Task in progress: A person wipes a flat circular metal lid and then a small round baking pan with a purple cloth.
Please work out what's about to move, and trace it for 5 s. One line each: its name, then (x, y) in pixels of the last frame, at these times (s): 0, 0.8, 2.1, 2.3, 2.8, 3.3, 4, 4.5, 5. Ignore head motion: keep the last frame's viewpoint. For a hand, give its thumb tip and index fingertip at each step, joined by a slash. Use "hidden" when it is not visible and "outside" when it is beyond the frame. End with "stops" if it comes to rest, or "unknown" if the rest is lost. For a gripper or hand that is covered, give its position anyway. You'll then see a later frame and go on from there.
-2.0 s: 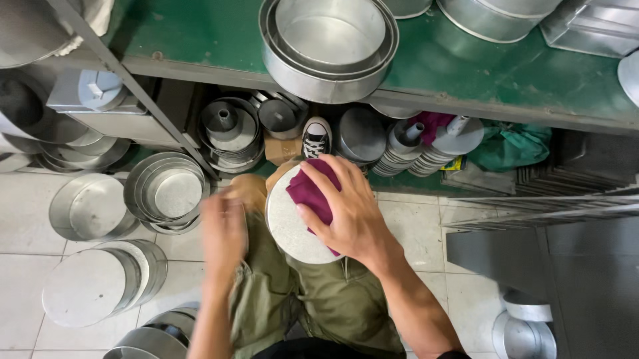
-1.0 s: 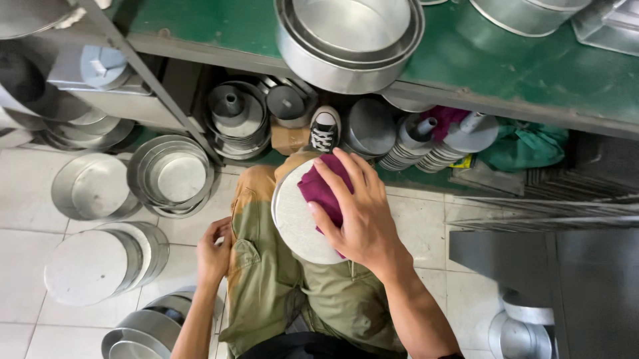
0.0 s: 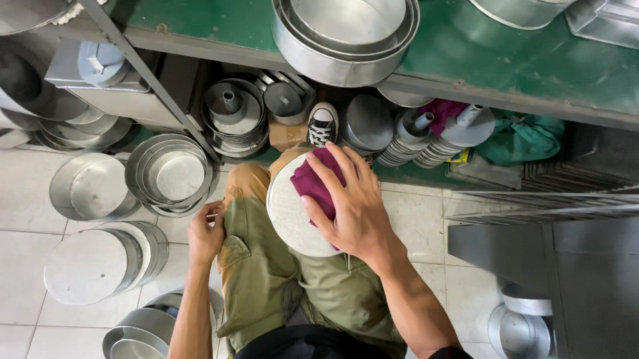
small round metal baking pan: (310, 204) (310, 203) (324, 193) (326, 191) (323, 193) (323, 193) (323, 194) (327, 193) (333, 190)
purple cloth: (318, 181) (317, 181) (311, 200) (331, 183) (286, 189) (322, 175) (318, 166) (341, 196) (375, 187)
left hand: (221, 212)/(222, 203) (238, 189)/(236, 179) (258, 178)/(296, 149) (274, 175)/(297, 147) (245, 180)/(284, 148) (266, 172)/(292, 150) (262, 176)/(291, 153) (273, 174)/(296, 151) (277, 182)/(299, 151)
right hand: (305, 199)/(309, 157) (307, 197)/(308, 157) (304, 239)/(283, 206) (317, 194)/(311, 157) (274, 232)/(255, 197) (307, 187)/(302, 151) (303, 188)/(298, 150) (328, 216)/(325, 175) (370, 168)/(372, 153)

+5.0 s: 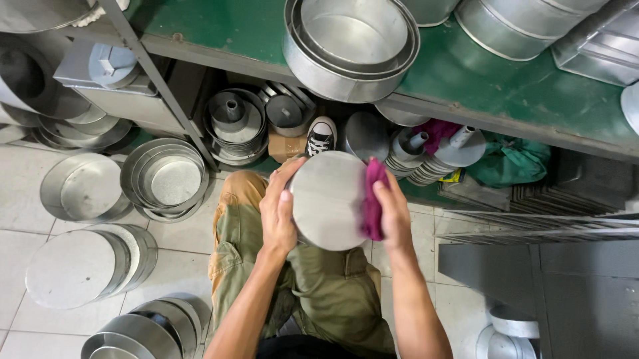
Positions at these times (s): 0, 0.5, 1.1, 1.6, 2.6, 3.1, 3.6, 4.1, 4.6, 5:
small round metal baking pan: (334, 200) (347, 195) (324, 186) (326, 192) (325, 194) (325, 195) (325, 204) (325, 206) (326, 203) (330, 201)
purple cloth: (374, 199) (416, 210) (331, 240) (312, 187) (326, 176) (296, 197) (332, 196) (292, 207) (321, 179) (317, 180)
left hand: (282, 189)/(303, 161) (281, 188)/(293, 159) (284, 194)/(282, 157) (293, 194)/(291, 158) (290, 200)/(290, 161) (288, 200)/(290, 160) (288, 206)/(293, 165) (276, 201)/(294, 162) (281, 200)/(296, 162) (293, 201)/(300, 161)
right hand: (371, 181)/(372, 168) (398, 192)/(400, 178) (317, 237)/(315, 212) (325, 191)/(320, 180) (305, 195)/(331, 169) (318, 218)/(288, 208) (307, 213)/(327, 212) (279, 212)/(288, 219) (309, 194)/(327, 193) (309, 199)/(321, 172)

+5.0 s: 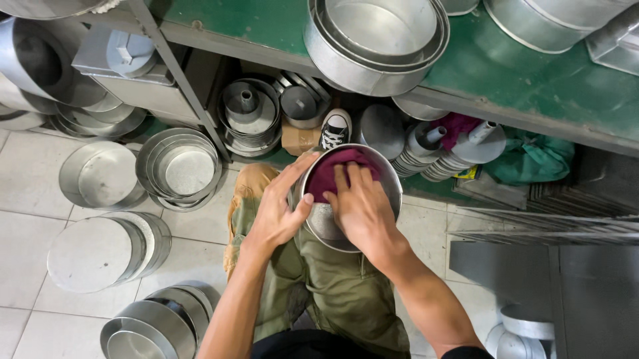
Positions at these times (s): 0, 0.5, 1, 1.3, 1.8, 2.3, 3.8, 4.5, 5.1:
purple cloth: (335, 175) (313, 200) (332, 211) (323, 195) (336, 177) (343, 199) (343, 205) (320, 193) (318, 182)
left hand: (313, 197)/(321, 156) (299, 195)/(317, 155) (309, 204)/(320, 160) (299, 203)/(317, 161) (313, 201)/(322, 157) (318, 200)/(324, 159) (334, 193)/(336, 157) (303, 202)/(319, 161) (293, 196)/(317, 163)
right hand: (327, 195)/(339, 167) (311, 222)/(302, 205) (347, 226)/(353, 233) (308, 214)/(309, 216) (323, 202)/(328, 194) (368, 218)/(370, 224) (344, 224)/(353, 232) (303, 200)/(317, 200) (312, 204)/(320, 166)

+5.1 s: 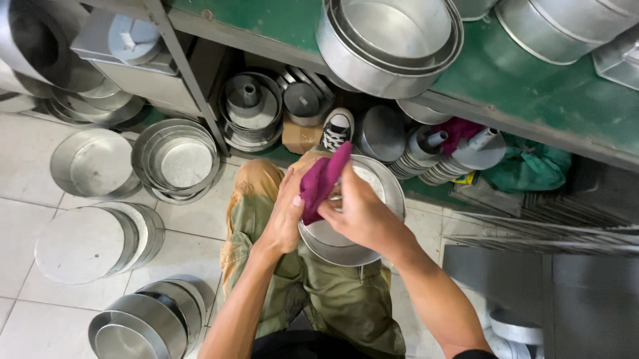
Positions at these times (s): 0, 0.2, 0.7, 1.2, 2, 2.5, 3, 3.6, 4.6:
small round metal baking pan: (349, 209) (348, 211) (351, 210) (336, 218) (346, 203) stops
purple cloth: (323, 182) (309, 218) (320, 185) (296, 208) (301, 206) (308, 183) (328, 171) (323, 172) (305, 207)
left hand: (298, 196)/(322, 163) (295, 196)/(321, 162) (297, 193)/(325, 161) (312, 155)/(338, 147) (301, 178)/(328, 146) (298, 179)/(326, 147) stops
right hand: (316, 204)/(325, 166) (312, 231)/(297, 204) (311, 198)/(320, 161) (297, 225)/(289, 181) (311, 216)/(295, 194) (310, 192)/(308, 172) (338, 180)/(340, 166) (327, 183)/(331, 162) (301, 220)/(298, 206)

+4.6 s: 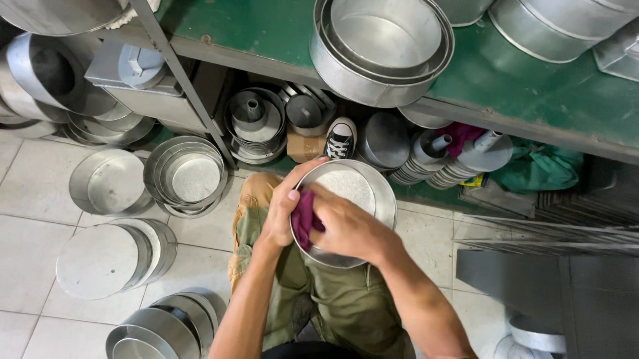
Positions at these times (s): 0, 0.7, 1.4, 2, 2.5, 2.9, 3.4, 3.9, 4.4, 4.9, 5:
purple cloth: (306, 217) (309, 232) (310, 237) (320, 194) (316, 221) (313, 190) (312, 226) (306, 218) (320, 183) (310, 215) (317, 186)
left hand: (295, 193)/(325, 161) (297, 189)/(329, 160) (294, 186)/(330, 161) (288, 195)/(301, 182) (304, 213)/(307, 168) (299, 191)/(320, 158) (298, 194)/(317, 160) (293, 192)/(316, 158) (298, 193)/(320, 158) stops
right hand: (301, 230)/(298, 216) (316, 241)/(305, 231) (318, 235)/(297, 231) (315, 199)/(313, 171) (323, 219)/(297, 191) (308, 196)/(314, 172) (319, 239)/(294, 223) (307, 224)/(291, 201) (317, 190)/(326, 171) (312, 216)/(298, 202) (317, 197)/(321, 174)

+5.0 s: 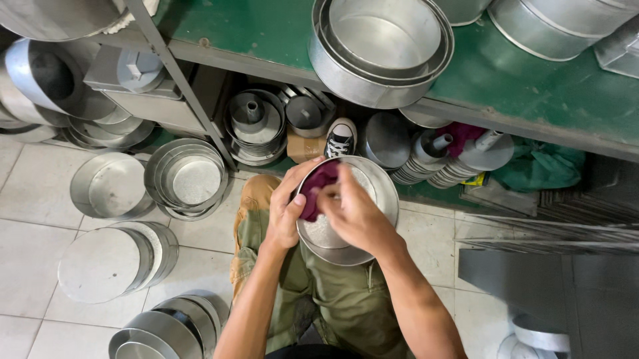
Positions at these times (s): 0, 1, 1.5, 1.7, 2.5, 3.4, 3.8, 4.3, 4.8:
small round metal baking pan: (346, 210) (355, 207) (348, 224) stops
purple cloth: (318, 189) (325, 203) (315, 242) (314, 213) (314, 208) (323, 236) (319, 207) (320, 217) (326, 238)
left hand: (302, 196)/(321, 162) (332, 236)/(310, 185) (308, 199)/(335, 168) (303, 197)/(330, 168) stops
right hand: (319, 201)/(322, 177) (325, 198)/(319, 177) (311, 238)/(301, 229) (305, 211)/(315, 192) (315, 215)/(314, 193) (328, 265)/(312, 251) (311, 219)/(308, 196) (310, 235)/(303, 224) (328, 261)/(317, 254)

